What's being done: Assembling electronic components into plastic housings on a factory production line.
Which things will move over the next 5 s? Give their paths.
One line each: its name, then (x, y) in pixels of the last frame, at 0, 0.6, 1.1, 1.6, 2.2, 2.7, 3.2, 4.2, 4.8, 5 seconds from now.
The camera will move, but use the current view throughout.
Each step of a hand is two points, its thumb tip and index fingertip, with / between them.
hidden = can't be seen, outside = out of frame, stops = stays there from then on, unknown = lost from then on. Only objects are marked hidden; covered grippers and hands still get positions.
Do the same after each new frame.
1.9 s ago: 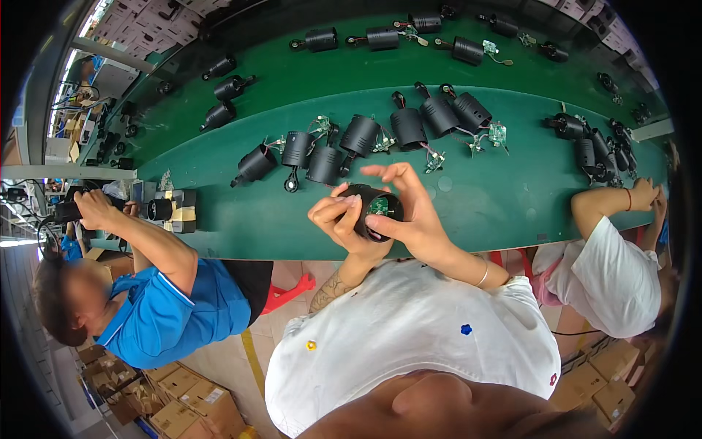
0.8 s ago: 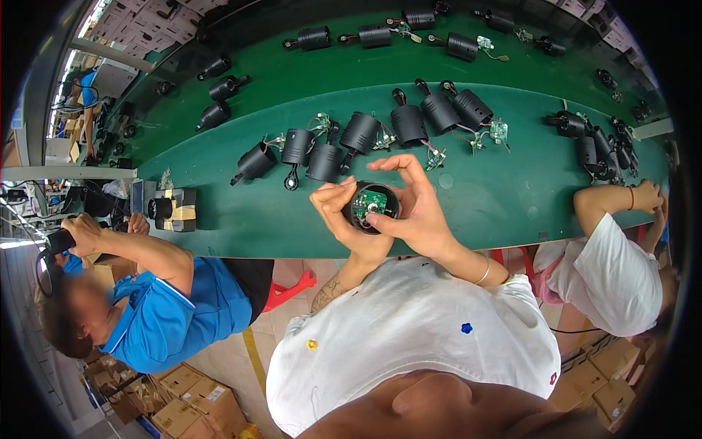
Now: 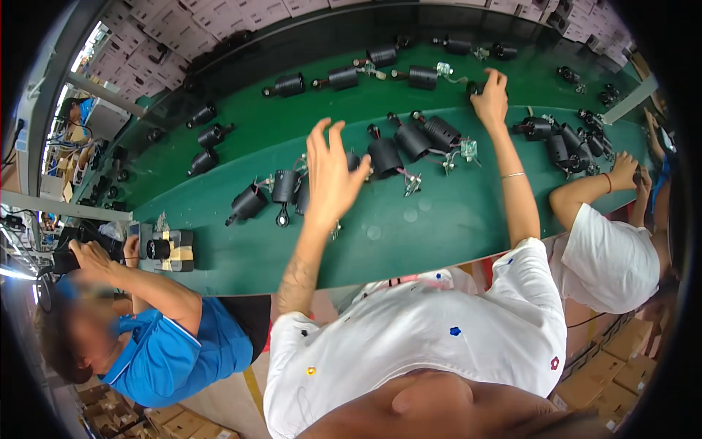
black cylindrical housing with circuit board: (342, 78) (349, 91) (379, 194) (350, 249) (349, 269) (354, 258) (343, 246) (355, 259) (376, 267) (368, 253)
left hand: (363, 158)/(339, 123) (347, 102)/(342, 75) (387, 201)/(363, 171) (374, 234)/(343, 222) (356, 294)/(376, 232) (368, 295)/(372, 234) (346, 284)/(354, 217) (372, 301)/(381, 238) (382, 312)/(408, 257) (397, 286)/(401, 236)
right hand: (479, 94)/(488, 73) (475, 115)/(484, 95) (427, 186)/(427, 161) (392, 218)/(392, 202) (414, 213)/(405, 161) (394, 225)/(383, 181) (392, 241)/(394, 234) (396, 241)/(387, 227) (386, 208)/(382, 204) (391, 192)/(388, 183)

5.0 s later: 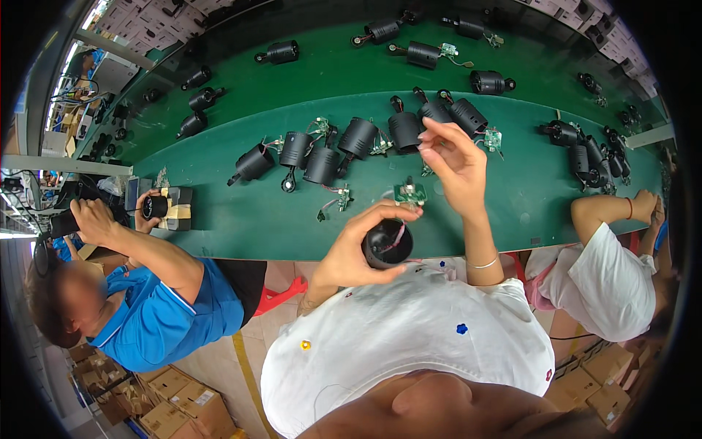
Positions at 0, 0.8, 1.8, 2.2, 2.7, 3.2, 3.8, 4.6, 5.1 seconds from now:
black cylindrical housing with circuit board: (387, 243) (388, 214) (386, 204) (387, 210) (382, 219) (377, 213) (375, 213) (369, 208) (375, 199)
left hand: (405, 272)/(418, 221) (404, 236)/(386, 189) (411, 226)/(396, 182) (408, 213)/(393, 174) (401, 215)/(386, 191) (397, 216)/(383, 187) (394, 219)/(379, 182) (384, 209)/(335, 158) (386, 205)/(352, 145)
right hand: (413, 171)/(412, 161) (414, 195)/(416, 180) (410, 205)/(412, 197) (403, 219)/(394, 219) (397, 223)/(381, 226) (386, 216)/(375, 219) (381, 215)/(373, 204) (368, 222)/(354, 188) (383, 200)/(376, 163)

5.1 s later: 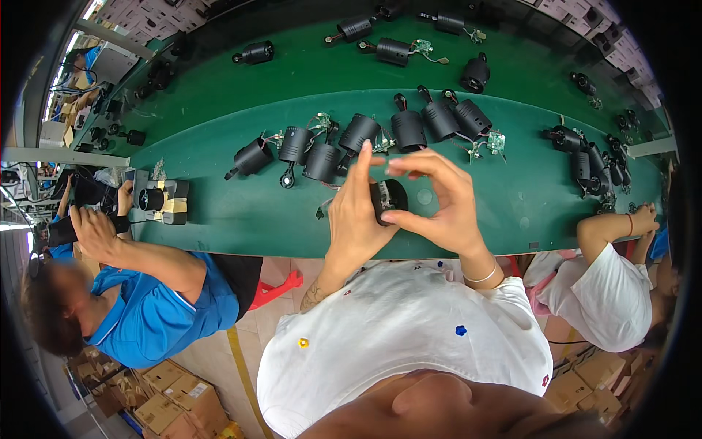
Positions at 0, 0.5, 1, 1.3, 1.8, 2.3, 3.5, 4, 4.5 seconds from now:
black cylindrical housing with circuit board: (387, 202) (387, 204) (378, 215) (380, 218) (381, 217) (379, 213) (404, 207) (518, 88) (516, 84)
left hand: (397, 208)/(365, 146) (389, 219)/(384, 172) (400, 219)/(381, 185) (399, 215)/(377, 190) (399, 209)/(375, 188) (391, 203)/(377, 194) (414, 215)/(397, 179) (389, 120)/(389, 87) (359, 65)/(362, 44)
right hand: (395, 204)/(390, 165) (394, 194)/(395, 182) (384, 216)/(387, 207) (378, 221)/(380, 215) (373, 225)/(375, 219) (371, 225)/(384, 189) (396, 218)/(391, 168) (520, 90)/(525, 77) (512, 90)/(518, 73)

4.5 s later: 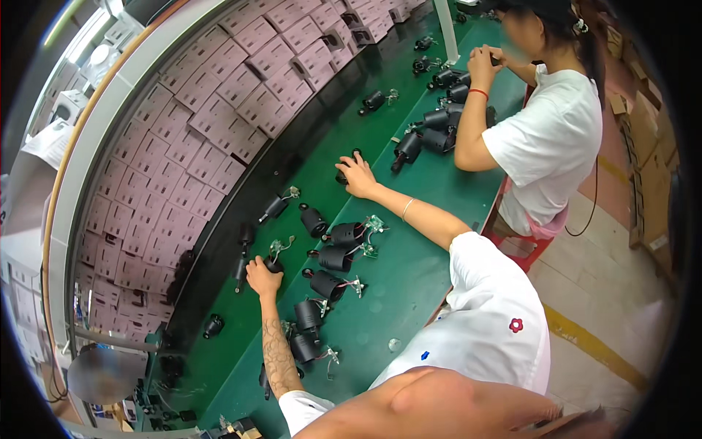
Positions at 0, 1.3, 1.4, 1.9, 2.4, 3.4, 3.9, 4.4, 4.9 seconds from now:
black cylindrical housing with circuit board: (349, 172) (273, 242) stops
black cylindrical housing with circuit board: (272, 266) (311, 350) (313, 349) (306, 353) (315, 347) (318, 343) (312, 345) (313, 338) (306, 345)
left hand: (274, 273)/(262, 260) (356, 345)/(318, 324) (357, 346)/(319, 324) (354, 357)/(325, 322) (369, 348)/(329, 330) (371, 344)/(330, 318) (368, 335)/(325, 317) (364, 328)/(321, 315) (367, 327)/(317, 311)
right hand: (353, 178)/(341, 165) (336, 307)/(322, 299) (339, 308)/(327, 300) (344, 305)/(336, 301) (341, 299)/(348, 295) (330, 304)/(323, 300) (330, 307)/(325, 301) (332, 319)/(330, 315) (335, 329)/(334, 326)

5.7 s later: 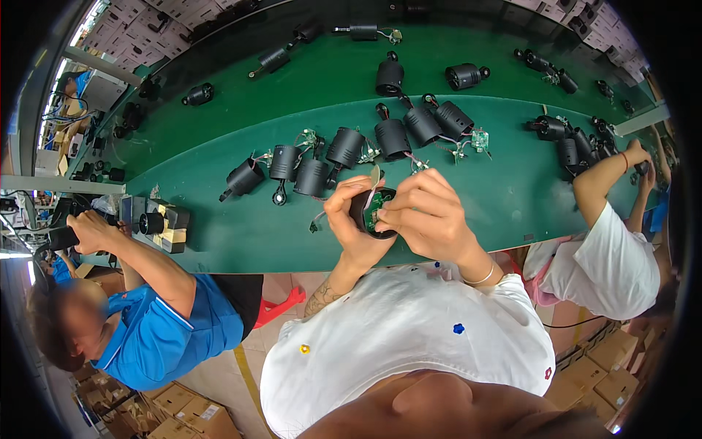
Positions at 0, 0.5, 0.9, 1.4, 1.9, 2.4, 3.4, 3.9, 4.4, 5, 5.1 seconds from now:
black cylindrical housing with circuit board: (376, 212) (380, 208) (374, 208) (371, 211) (375, 210) (393, 212) (365, 211) (366, 212) (354, 210) (363, 210) (362, 211)
left hand: (389, 207)/(359, 188) (394, 205)/(359, 184) (391, 207)/(353, 182) (393, 204)/(338, 175) (395, 209)/(342, 171) (414, 227)/(376, 170) (382, 204)/(358, 189) (381, 205)/(362, 190) (374, 201)/(348, 187) (363, 205)/(344, 198) (360, 205)/(344, 198)
right hand: (384, 217)/(385, 216) (391, 209)/(392, 207) (384, 211)/(384, 203) (374, 226)/(362, 191) (380, 205)/(373, 176) (390, 197)/(399, 175) (379, 210)/(377, 203) (377, 218)/(384, 207) (369, 228)/(367, 217) (355, 220)/(356, 210) (354, 220)/(356, 211)

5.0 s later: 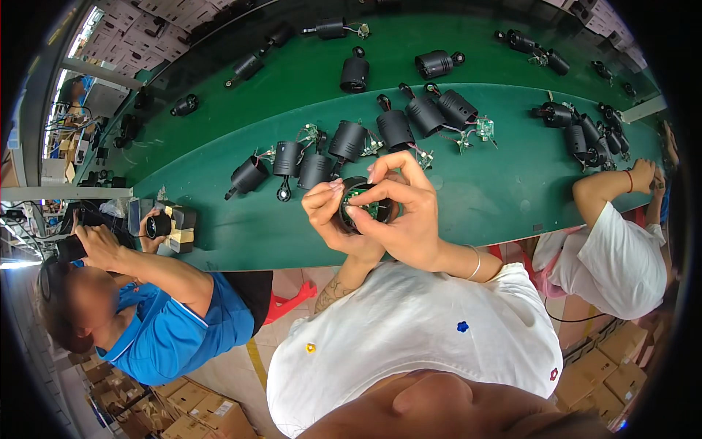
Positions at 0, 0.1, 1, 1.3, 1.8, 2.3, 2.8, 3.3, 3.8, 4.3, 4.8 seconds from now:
black cylindrical housing with circuit board: (363, 205) (363, 205) (366, 202) (366, 200) (369, 197) (483, 60) (475, 72) stops
black cylindrical housing with circuit board: (330, 29) (330, 29) (330, 29) (330, 29) (330, 29) (330, 29) (330, 29) (330, 29) (249, 45) (289, 108) (372, 204)
left hand: (363, 200)/(343, 193) (360, 200)/(343, 194) (367, 194)/(350, 194) (371, 191)/(351, 189) (386, 189)/(347, 181) (241, 436)/(201, 425) (226, 412)/(200, 403) (208, 403)/(192, 406) (204, 411)/(192, 401) (328, 172)/(267, 120) (399, 223)/(369, 162)
right hand: (355, 215)/(355, 206) (355, 216)/(355, 206) (358, 213)/(364, 164) (360, 212)/(366, 162) (376, 209)/(370, 153) (487, 59)/(509, 42) (464, 49)/(472, 30) (370, 36)/(367, 30) (348, 43)/(350, 40) (335, 35)/(327, 29) (398, 133)/(429, 127)

